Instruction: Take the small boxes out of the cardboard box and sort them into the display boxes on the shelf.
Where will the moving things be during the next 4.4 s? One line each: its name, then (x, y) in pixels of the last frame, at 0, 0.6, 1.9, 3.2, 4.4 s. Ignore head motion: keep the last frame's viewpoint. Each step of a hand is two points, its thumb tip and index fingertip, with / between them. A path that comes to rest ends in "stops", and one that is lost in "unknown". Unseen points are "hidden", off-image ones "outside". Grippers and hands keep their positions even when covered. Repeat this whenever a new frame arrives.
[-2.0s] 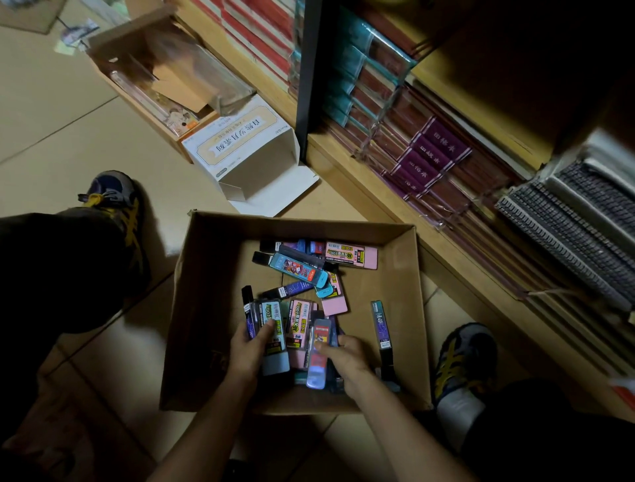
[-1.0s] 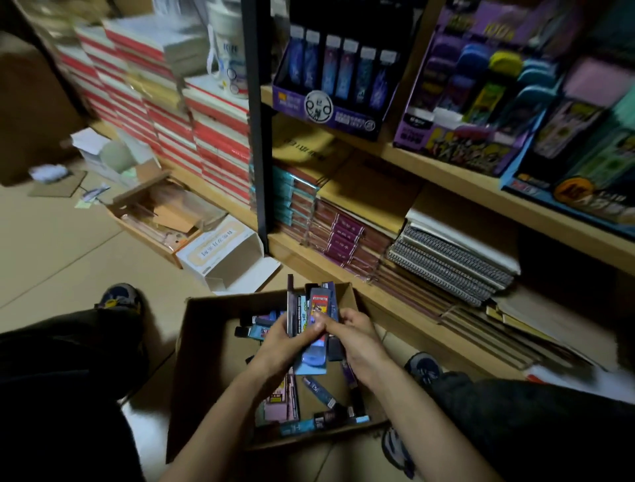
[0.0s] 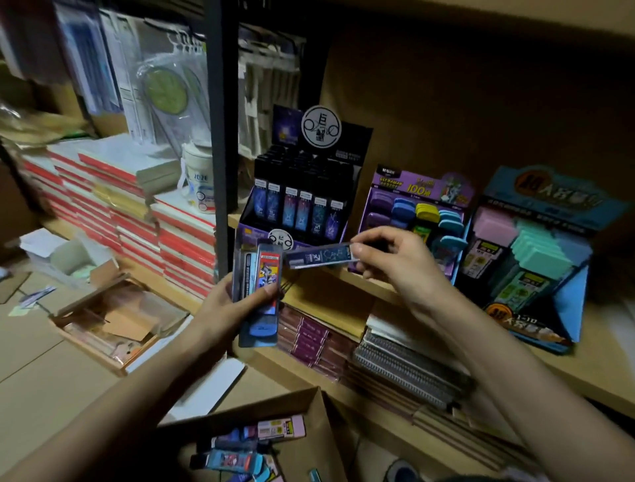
slim dark teal lead case with black cap: (325, 256) (261, 184) (254, 198) stops
blue cartoon lead case: (266, 293) (199, 251) (239, 263) (402, 220) (399, 231)
slim pink-purple lead case with black cap: hidden hidden hidden (297, 271) (278, 279)
wide light blue lead case: (251, 303) (183, 265) (225, 281) (286, 281) (255, 290)
slim violet lead case with black cap: (237, 273) (162, 232) (204, 245) (270, 245) (236, 252)
left hand: (274, 289)/(272, 278) (203, 251)/(205, 236) (244, 260)/(252, 255) (303, 270)/(302, 256) (264, 272)/(269, 266)
right hand: (353, 248)/(350, 244) (254, 156)/(259, 160) (235, 279)/(249, 270) (406, 204)/(409, 190) (278, 237)/(283, 238)

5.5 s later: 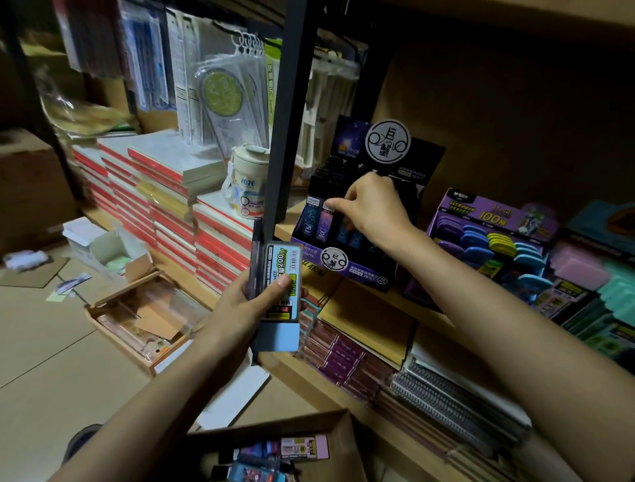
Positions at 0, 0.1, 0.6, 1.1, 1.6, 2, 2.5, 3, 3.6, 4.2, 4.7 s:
wide light blue lead case: (281, 296) (284, 296) (329, 303) (483, 354) outside outside outside outside stops
teal cartoon lead case: hidden hidden hidden (431, 364) (551, 375) (534, 365) (527, 366) (523, 354) (419, 312) (465, 338) (537, 267)
slim violet lead case with black cap: (256, 260) (258, 258) (293, 262) (413, 324) (538, 327) (523, 321) (514, 323) (505, 307) (358, 265) (398, 283) (405, 304)
left hand: (285, 280)/(286, 273) (289, 279)/(291, 271) (339, 292)/(332, 278) (464, 382)/(444, 349) (568, 360)/(571, 361) (551, 355)/(554, 353) (548, 358)/(537, 351) (540, 345)/(539, 338) (386, 292)/(394, 292) (433, 311)/(427, 308) (408, 300)/(416, 320)
right hand: (324, 199)/(345, 214) (326, 202)/(350, 228) (340, 339)/(338, 337) (529, 338)/(529, 347) outside outside outside (566, 305)/(559, 307) (438, 331)/(449, 314) (472, 310)/(475, 301) (555, 254)/(562, 245)

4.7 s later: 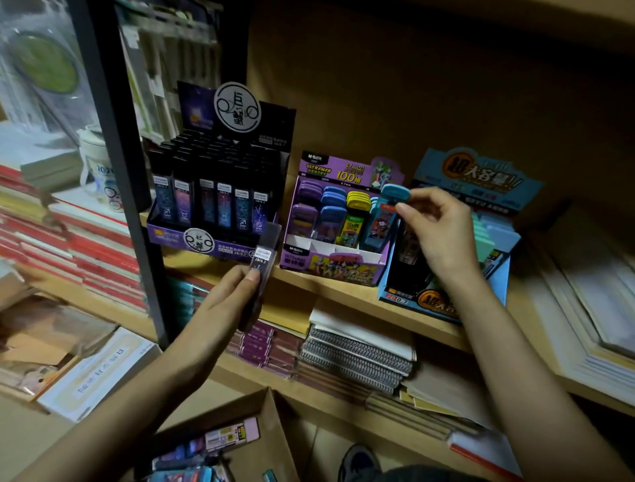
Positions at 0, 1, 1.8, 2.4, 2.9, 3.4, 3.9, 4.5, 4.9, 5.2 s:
teal cartoon lead case: (383, 218) (380, 235) stops
slim violet lead case with black cap: (260, 273) (242, 221) (204, 205) stops
wide pink lead case: (232, 434) (232, 434) (232, 434) (232, 434) (232, 434) (225, 437) (226, 468) outside outside outside
blue cartoon lead case: hidden hidden hidden (186, 450) (186, 450) (186, 450) (186, 450) (186, 450) (186, 450) outside
slim grey lead case with black cap: hidden hidden hidden (178, 471) (178, 471) (187, 466) outside outside outside outside
left hand: (259, 270)/(272, 287) (218, 261)/(209, 228) (186, 244)/(160, 210) (172, 397)/(167, 380) outside (188, 480)/(174, 450) outside outside outside outside
right hand: (397, 203)/(399, 194) (254, 196)/(253, 193) (204, 176)/(207, 175) (219, 345)/(219, 339) (254, 474)/(247, 463) (234, 451)/(230, 422) outside/(231, 477) outside/(241, 474) outside outside

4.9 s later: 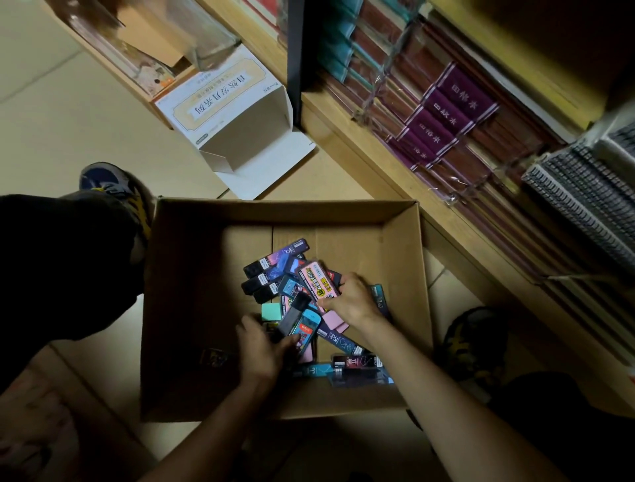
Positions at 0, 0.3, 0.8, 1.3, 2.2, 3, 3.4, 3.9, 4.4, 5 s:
wide pink lead case: (322, 290) (327, 295) (346, 310) (347, 319) (463, 308) (513, 356) hidden hidden hidden hidden
wide pink lead case: (327, 309) (334, 314) (341, 329) (347, 367) (491, 473) hidden hidden hidden hidden hidden
blue cartoon lead case: (306, 269) (306, 267) (327, 273) (323, 273) (406, 237) (348, 217) (405, 131) hidden hidden hidden
teal cartoon lead case: (297, 290) (300, 291) (322, 317) (327, 404) (289, 388) hidden hidden hidden hidden hidden
teal cartoon lead case: (304, 331) (289, 327) (269, 311) (296, 293) (259, 200) (333, 160) (400, 54) hidden hidden hidden
wide mint green lead case: (271, 320) (270, 335) (268, 341) (276, 327) (300, 281) (366, 282) (416, 229) hidden hidden hidden
slim grey lead case with black cap: (293, 315) (273, 315) (249, 299) (270, 302) (187, 240) (256, 157) outside hidden hidden hidden
left hand: (294, 337)/(265, 321) (286, 325)/(273, 319) (266, 305)/(255, 300) (299, 281)/(302, 283) (257, 206)/(255, 196) (365, 178)/(369, 183) (433, 41)/(428, 63) unknown
right hand: (316, 304)/(332, 289) (323, 306)/(336, 293) (337, 312)/(350, 296) (336, 325)/(345, 306) (435, 312)/(438, 261) (478, 362)/(451, 307) outside unknown

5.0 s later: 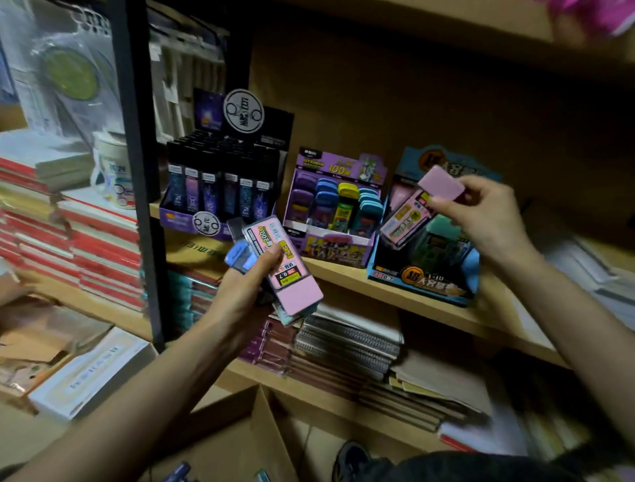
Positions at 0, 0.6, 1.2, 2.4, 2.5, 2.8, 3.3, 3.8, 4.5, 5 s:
wide pink lead case: (421, 207) (404, 217) (402, 225) (403, 207) (403, 207) (403, 207) hidden hidden hidden hidden
wide pink lead case: (284, 266) (283, 264) (283, 265) (424, 208) (429, 210) (415, 217) (408, 224) (404, 230) (391, 223) (391, 223)
blue cartoon lead case: (248, 261) (244, 263) (243, 262) (278, 284) (281, 286) (280, 286) (280, 285) (280, 283) (281, 271) (301, 280)
teal cartoon lead case: hidden hidden hidden (283, 271) (285, 273) (287, 277) (288, 277) (287, 276) (280, 306) (280, 320)
slim grey lead case with black cap: (237, 232) (232, 235) (233, 234) (252, 239) (255, 239) (256, 238) (256, 239) (254, 237) (244, 246) (262, 248)
left hand: (282, 248)/(285, 246) (277, 250)/(278, 249) (276, 251)/(279, 249) (283, 254)/(291, 251) (285, 257)/(292, 254) (283, 258)/(294, 256) (283, 257)/(295, 256) (282, 253)/(293, 250) (286, 266)/(293, 265) (293, 278)/(305, 269)
right hand: (424, 201)/(432, 189) (405, 214)/(410, 192) (407, 204)/(408, 192) (426, 201)/(429, 198) (425, 204)/(428, 202) (410, 212)/(412, 207) (398, 223)/(404, 214) (401, 222)/(405, 188) (292, 280)/(298, 287) (287, 260)/(289, 264)

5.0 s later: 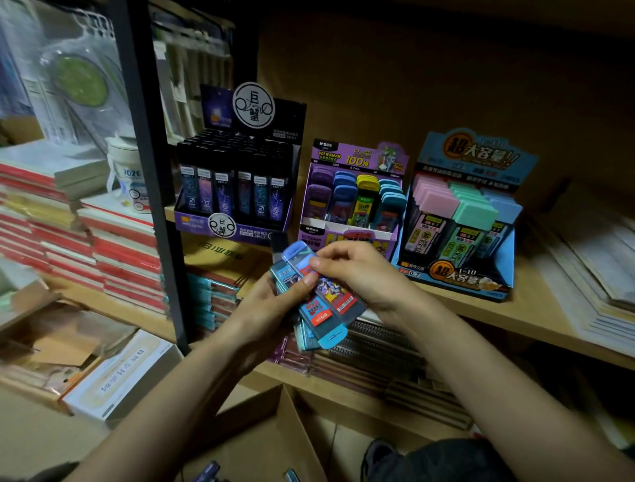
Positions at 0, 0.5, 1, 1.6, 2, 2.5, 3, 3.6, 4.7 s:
blue cartoon lead case: (323, 281) (361, 181) (341, 184) (339, 196) stops
teal cartoon lead case: (309, 304) (288, 280) (282, 280) (277, 277) (282, 262) (372, 224) (391, 202) (386, 199) hidden
teal cartoon lead case: (303, 323) (290, 276) (285, 275) (281, 279) (287, 295) (278, 283) (287, 281) (293, 283) (387, 204)
wide mint green lead case: hidden hidden hidden hidden hidden (265, 276) (274, 274) (279, 274) (286, 282)
slim grey lead case with black cap: (280, 248) (254, 230) (247, 226) (242, 227) (245, 246) (240, 249) (251, 246) (258, 246) (253, 244)
left hand: (314, 278)/(326, 268) (290, 259)/(296, 247) (284, 257)/(287, 242) (280, 252)/(290, 245) (283, 261)/(289, 252) (277, 265)/(277, 249) (285, 266)/(282, 243) (292, 268)/(288, 245) (284, 265)/(279, 240)
right hand: (306, 260)/(309, 264) (364, 169)/(377, 146) (340, 173)/(352, 154) (299, 227)/(309, 230) (284, 283)/(297, 282) (386, 209)/(385, 215) (393, 190)/(396, 179) (369, 203)/(378, 177) (389, 183)/(396, 177)

